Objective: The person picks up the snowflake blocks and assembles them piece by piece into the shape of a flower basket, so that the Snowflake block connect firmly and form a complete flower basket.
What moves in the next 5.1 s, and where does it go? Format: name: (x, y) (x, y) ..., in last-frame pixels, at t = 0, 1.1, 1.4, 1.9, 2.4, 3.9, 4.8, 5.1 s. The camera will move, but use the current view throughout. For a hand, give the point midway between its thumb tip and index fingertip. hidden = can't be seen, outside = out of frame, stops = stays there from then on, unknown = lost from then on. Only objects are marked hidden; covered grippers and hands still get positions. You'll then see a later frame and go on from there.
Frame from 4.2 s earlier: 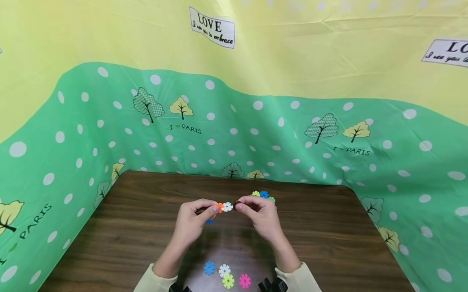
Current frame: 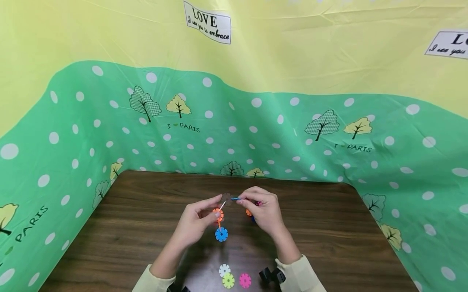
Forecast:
orange and blue snowflake block chain: (220, 224) (219, 222) (220, 225) (200, 223) (201, 224) (208, 224) (202, 254) (202, 254)
white snowflake block: (222, 205) (223, 204) (222, 207) (208, 212) (208, 210) (210, 211) (214, 216) (214, 216)
brown snowflake block: (227, 198) (227, 198) (226, 199) (214, 202) (214, 202) (215, 205) (219, 206) (218, 207)
blue snowflake block: (235, 199) (236, 199) (233, 199) (221, 205) (221, 205) (222, 202) (226, 206) (226, 206)
yellow-green snowflake block: (228, 281) (228, 281) (228, 281) (228, 281) (228, 281) (234, 202) (235, 206) (234, 206)
left hand: (228, 207) (226, 207) (226, 205) (219, 202) (218, 203) (220, 205) (225, 208) (224, 208)
right hand: (245, 201) (245, 202) (243, 203) (233, 223) (227, 274) (242, 202) stops

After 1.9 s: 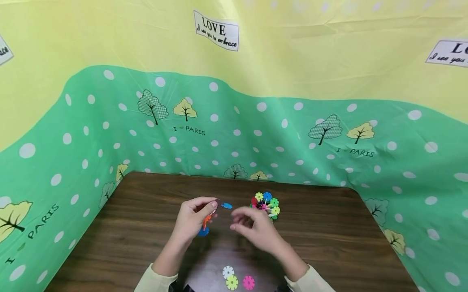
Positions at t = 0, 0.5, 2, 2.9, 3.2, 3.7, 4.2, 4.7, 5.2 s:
orange and blue snowflake block chain: (205, 224) (206, 225) (213, 225) (207, 254) (207, 254) (207, 254) (207, 254) (207, 255) (207, 241)
white snowflake block: (213, 213) (213, 211) (215, 212) (219, 217) (219, 217) (224, 221) stops
brown snowflake block: (219, 204) (219, 204) (220, 206) (224, 208) (223, 208) (229, 214) stops
blue snowflake block: (227, 206) (227, 205) (228, 203) (232, 207) (231, 207) (237, 214) hidden hidden hidden
yellow-green snowflake block: (232, 282) (232, 282) (239, 203) (240, 207) (239, 207) (245, 216) stops
left hand: (224, 204) (223, 205) (225, 206) (229, 209) (229, 209) (235, 215) (218, 223) (205, 255) (205, 244)
right hand: (237, 224) (231, 275) (246, 204) (245, 206) (245, 205) (237, 214) stops

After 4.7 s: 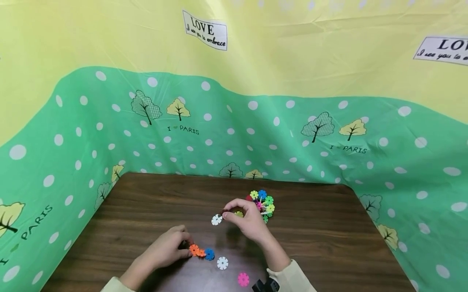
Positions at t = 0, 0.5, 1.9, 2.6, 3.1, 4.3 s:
orange and blue snowflake block chain: (201, 253) (200, 239) (213, 214) (209, 214) (212, 216) (214, 215)
white snowflake block: (216, 220) (217, 218) (229, 207) stops
brown snowflake block: (224, 213) (225, 212) (237, 201) (235, 201) stops
yellow-green snowflake block: (238, 214) (239, 214) (250, 207) (246, 212) (242, 215) (241, 215)
left hand: (199, 253) (199, 242) (222, 211) stops
right hand: (230, 214) (231, 213) (242, 204) (242, 203) (240, 206) (237, 204)

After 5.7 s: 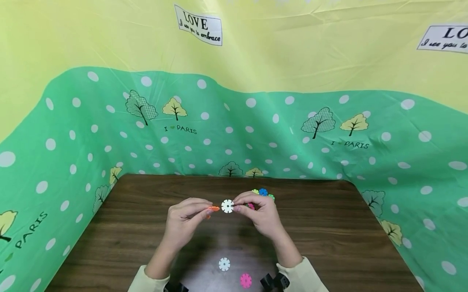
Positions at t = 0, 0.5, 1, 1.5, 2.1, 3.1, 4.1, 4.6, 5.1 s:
orange and blue snowflake block chain: (212, 211) (213, 212) (213, 213) (215, 215) (211, 231) (205, 225) (210, 225) (211, 227) (213, 228)
white snowflake block: (227, 206) (225, 208) (224, 209) (226, 209) (219, 220) (206, 206) (209, 205) stops
brown snowflake block: hidden hidden hidden (234, 205) hidden (209, 199) (212, 198) stops
yellow-green snowflake block: hidden hidden hidden (243, 216) (239, 224) (226, 199) (227, 196) (229, 197) (230, 199)
white snowflake block: (224, 264) (224, 264) (224, 264) (224, 264) (224, 264) (223, 265) (240, 195) stops
left hand: (218, 211) (220, 213) (222, 214) (224, 212) (230, 220) (215, 204) (218, 202) stops
right hand: (242, 209) (239, 210) (239, 211) (240, 208) (231, 215) (228, 266) (248, 198) stops

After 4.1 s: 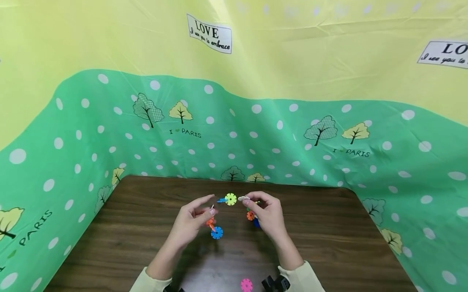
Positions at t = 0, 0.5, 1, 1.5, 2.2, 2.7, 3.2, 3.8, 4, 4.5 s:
orange and blue snowflake block chain: (214, 227) (215, 229) (216, 231) (216, 232) (218, 233) (219, 235) (221, 233) (229, 238) (229, 240) (229, 242)
white snowflake block: (213, 208) (213, 209) (214, 210) (214, 212) (217, 212) (218, 213) (217, 212) (221, 221) stops
brown snowflake block: (216, 201) (216, 202) (217, 202) (217, 204) (220, 205) (221, 206) (220, 205) (221, 214) stops
blue snowflake block: (222, 200) (223, 201) (224, 203) (223, 204) (226, 205) (227, 205) (226, 203) (226, 208) (226, 210) (223, 211)
left hand: (221, 205) (223, 206) (224, 207) (224, 207) (226, 209) (228, 209) (227, 209) (233, 212) stops

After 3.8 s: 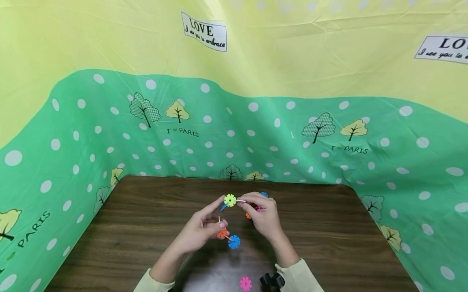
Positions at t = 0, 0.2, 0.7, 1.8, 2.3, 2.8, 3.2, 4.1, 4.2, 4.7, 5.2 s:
orange and blue snowflake block chain: (227, 237) (227, 239) (227, 241) (215, 227) (210, 228) (210, 228) (212, 222) (216, 217) (216, 217) (211, 234) (212, 242)
white snowflake block: (219, 220) (219, 221) (218, 222) (208, 208) (210, 207) (210, 206) (206, 203) (212, 199) (212, 200) (201, 220) (201, 229)
brown snowflake block: (219, 213) (218, 214) (218, 215) (210, 201) (212, 201) (212, 201) (207, 196) (214, 191) (214, 192) (208, 206) (203, 222)
blue snowflake block: (224, 207) (224, 209) (221, 210) (216, 198) (220, 200) (219, 200) (213, 193) (221, 188) (220, 189) hidden hidden
yellow-green snowflake block: (230, 200) (230, 202) (229, 203) (225, 194) (228, 199) (228, 198) (221, 189) (229, 186) (228, 186) (214, 200) (213, 209)
white snowflake block: (241, 201) (240, 202) (238, 205) (233, 198) (236, 206) (235, 205) (230, 193) (237, 191) (237, 191) (223, 203) (222, 211)
pink snowflake block: (246, 283) (246, 283) (246, 283) (246, 283) (245, 284) (239, 263) (224, 225) (227, 219) (227, 219) (222, 233) (221, 238)
left hand: (231, 211) (231, 213) (231, 214) (219, 209) (219, 209) (218, 208) (216, 204) (225, 224) (224, 218) (215, 205) (217, 210)
right hand: (246, 203) (246, 204) (243, 206) (250, 230) (252, 286) (246, 266) (229, 229) (232, 224) (231, 225) (227, 238) (227, 243)

